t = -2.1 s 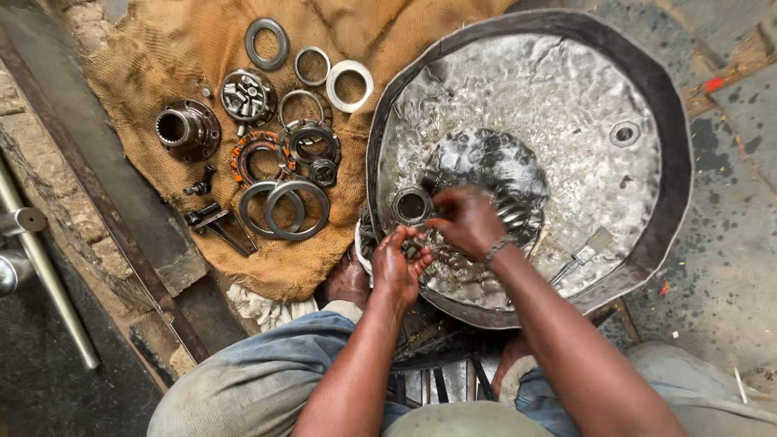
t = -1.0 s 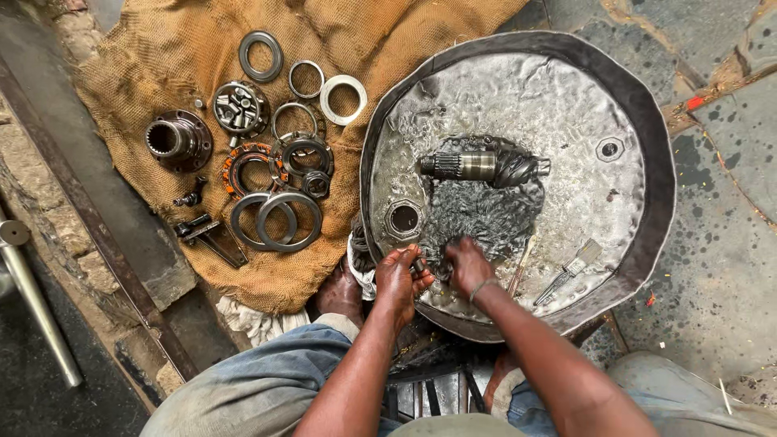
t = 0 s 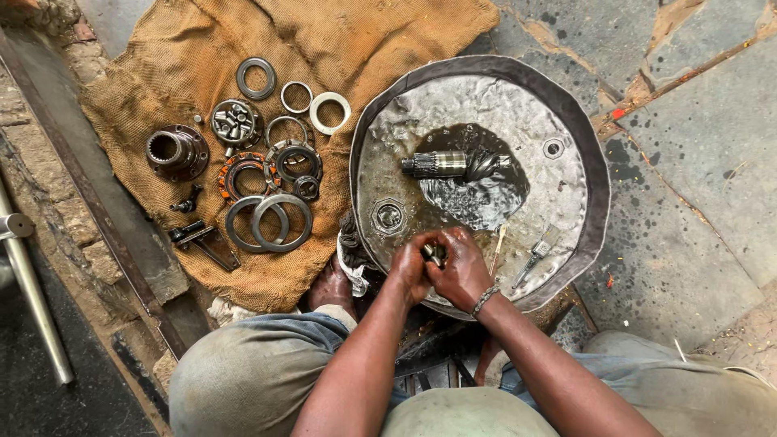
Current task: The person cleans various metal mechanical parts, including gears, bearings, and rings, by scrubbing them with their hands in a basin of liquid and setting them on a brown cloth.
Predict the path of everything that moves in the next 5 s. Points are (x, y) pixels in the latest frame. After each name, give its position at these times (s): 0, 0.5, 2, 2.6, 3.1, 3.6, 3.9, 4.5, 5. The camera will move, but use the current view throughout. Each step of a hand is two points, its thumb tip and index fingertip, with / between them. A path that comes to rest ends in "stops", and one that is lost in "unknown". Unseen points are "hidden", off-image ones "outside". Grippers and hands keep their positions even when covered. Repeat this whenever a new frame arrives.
handful of small steel bearing rollers: (432, 252) (428, 256) (440, 256) (479, 233) hidden hidden hidden hidden hidden
left hand: (430, 233)/(439, 238) (425, 236)/(433, 243) (434, 229)/(450, 243) (477, 213)/(507, 212) (478, 217)/(539, 233) (459, 187)/(507, 196) (452, 171)/(502, 173) (460, 174)/(536, 209) (462, 182)/(533, 204)
right hand: (431, 266)/(438, 243) (440, 266)/(443, 244) (455, 246)/(438, 226) (496, 213)/(501, 219) (516, 223)/(504, 208) (494, 230)/(482, 218) (481, 216)/(473, 195) (506, 196)/(486, 200) (505, 189)/(489, 192)

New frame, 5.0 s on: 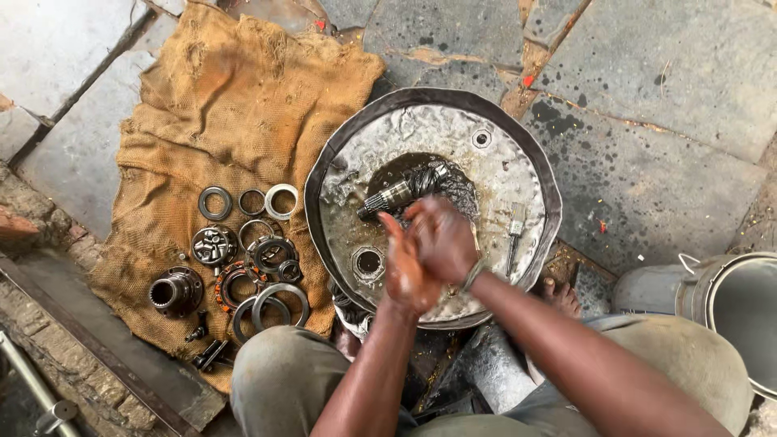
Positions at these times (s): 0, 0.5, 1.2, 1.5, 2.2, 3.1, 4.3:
handful of small steel bearing rollers: hidden hidden hidden hidden hidden (443, 241) (399, 252)
left hand: (380, 223)/(450, 211) (379, 218)/(440, 210) (393, 221)/(438, 211) (370, 226)/(428, 214) (373, 228)/(435, 226) (416, 220)/(440, 209) (383, 235)/(401, 227)
right hand: (418, 211)/(410, 220) (432, 198)/(422, 195) (413, 247)/(403, 225) (397, 258)/(389, 246) (409, 232)/(410, 231) (467, 186)/(458, 183) (442, 256)/(436, 240)

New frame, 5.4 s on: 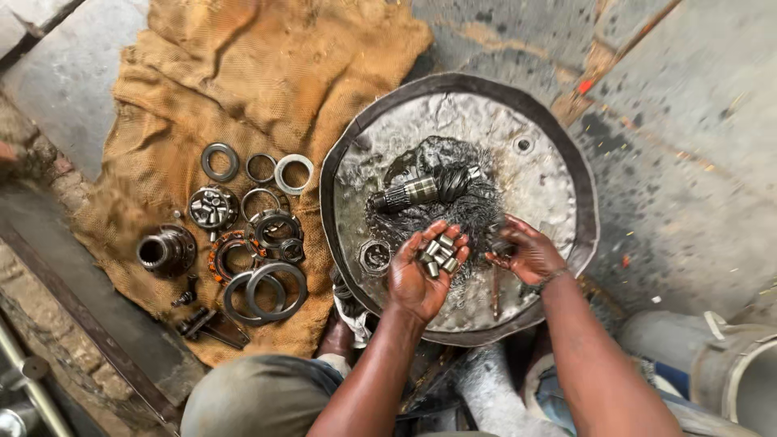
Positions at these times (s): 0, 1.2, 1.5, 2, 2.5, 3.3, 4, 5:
handful of small steel bearing rollers: (437, 255) (461, 261) (457, 265) (463, 261) (458, 267) (451, 277) (424, 261) (412, 261)
small dark scrubbing rag: (501, 243) (511, 265) (500, 261) (534, 258) hidden hidden (473, 247) hidden
left hand: (416, 231)/(441, 224) (450, 227)/(464, 244) (449, 228)/(464, 234) (449, 230)/(474, 227) (422, 235)/(480, 238) (425, 229)/(465, 234) (399, 234)/(424, 226) (389, 235)/(412, 227)
right hand: (505, 228)/(499, 215) (514, 234)/(513, 227) (482, 262)/(485, 246) (501, 239)/(508, 230) (459, 259)/(459, 245) (481, 246)/(467, 246) (471, 251)/(482, 237) (457, 255)/(451, 242)

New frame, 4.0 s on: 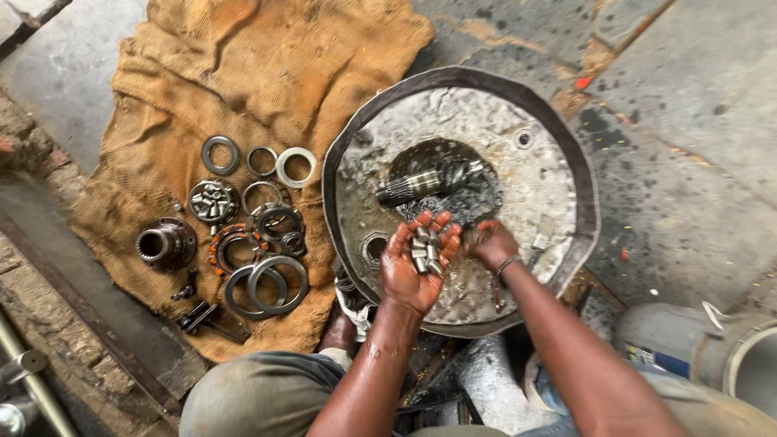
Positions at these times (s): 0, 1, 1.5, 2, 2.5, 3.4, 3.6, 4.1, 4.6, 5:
handful of small steel bearing rollers: (426, 251) (413, 252) (416, 254) (442, 250) (448, 243) (444, 249) (441, 248) (439, 256) (440, 256) (430, 254)
small dark scrubbing rag: (471, 240) hidden hidden (489, 266) (403, 278) (470, 309) (481, 285) (499, 290) (502, 286) (502, 284)
left hand: (401, 225)/(426, 217) (391, 226)/(414, 218) (398, 229)/(415, 223) (429, 224)/(439, 224) (428, 226)/(447, 223) (427, 224)/(440, 227) (419, 228)/(439, 228) (418, 227)/(438, 232) (420, 229)/(439, 231) (404, 230)/(426, 232)
right hand: (469, 245)/(480, 230) (455, 249)/(449, 236) (451, 268)/(448, 251) (518, 221)/(504, 217) (435, 218)/(434, 226) (472, 256)/(469, 242) (458, 272)/(453, 240) (457, 270)/(463, 258) (459, 267)/(466, 255) (463, 261)/(466, 251)

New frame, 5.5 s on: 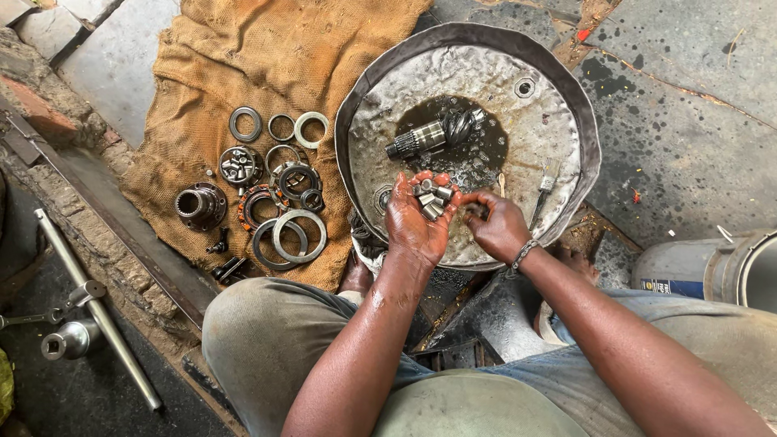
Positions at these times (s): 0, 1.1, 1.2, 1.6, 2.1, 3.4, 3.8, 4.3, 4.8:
handful of small steel bearing rollers: (432, 198) (480, 160) (487, 159) (472, 172) (490, 171) (460, 183) (427, 186) (300, 191) hidden
small dark scrubbing rag: (478, 211) hidden hidden hidden hidden (457, 236) stops
left hand: (398, 176)/(424, 178) (455, 159)/(476, 143) (501, 186)/(487, 152) (475, 212)/(473, 170) (465, 181)/(470, 161) (379, 162)/(370, 126) (376, 237)/(373, 195) (347, 246)/(341, 209) (359, 251)/(359, 208)
right hand: (464, 220)/(460, 206) (493, 135)/(474, 138) (493, 140)/(475, 145) (479, 146)/(465, 155) (504, 138)/(480, 141) (456, 151)/(449, 171) (427, 165)/(415, 176) (292, 158)/(280, 177) (399, 205)/(392, 214)

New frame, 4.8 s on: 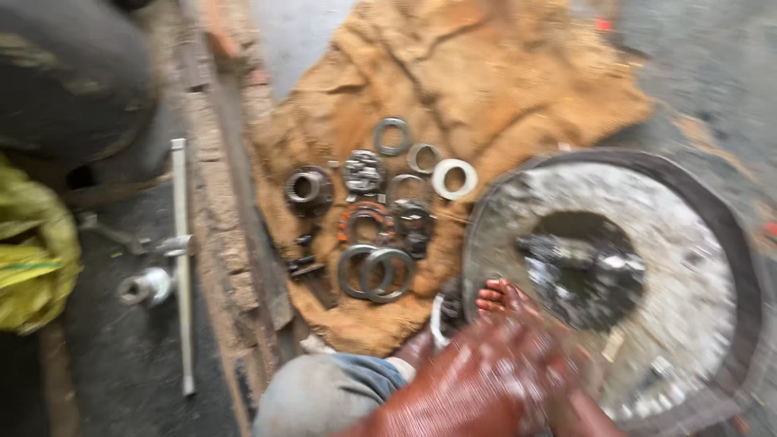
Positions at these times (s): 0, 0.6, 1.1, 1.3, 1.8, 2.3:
left hand: (537, 382)/(561, 340) (621, 360)/(614, 317) (635, 373)/(648, 333) (589, 329)/(605, 299) (565, 310)/(570, 285) (546, 299)/(546, 275)
right hand: (499, 279)/(483, 281) (607, 339)/(603, 330) (649, 415)/(656, 388) (628, 380)/(635, 357) (601, 346)/(603, 320) (606, 345)/(610, 320)

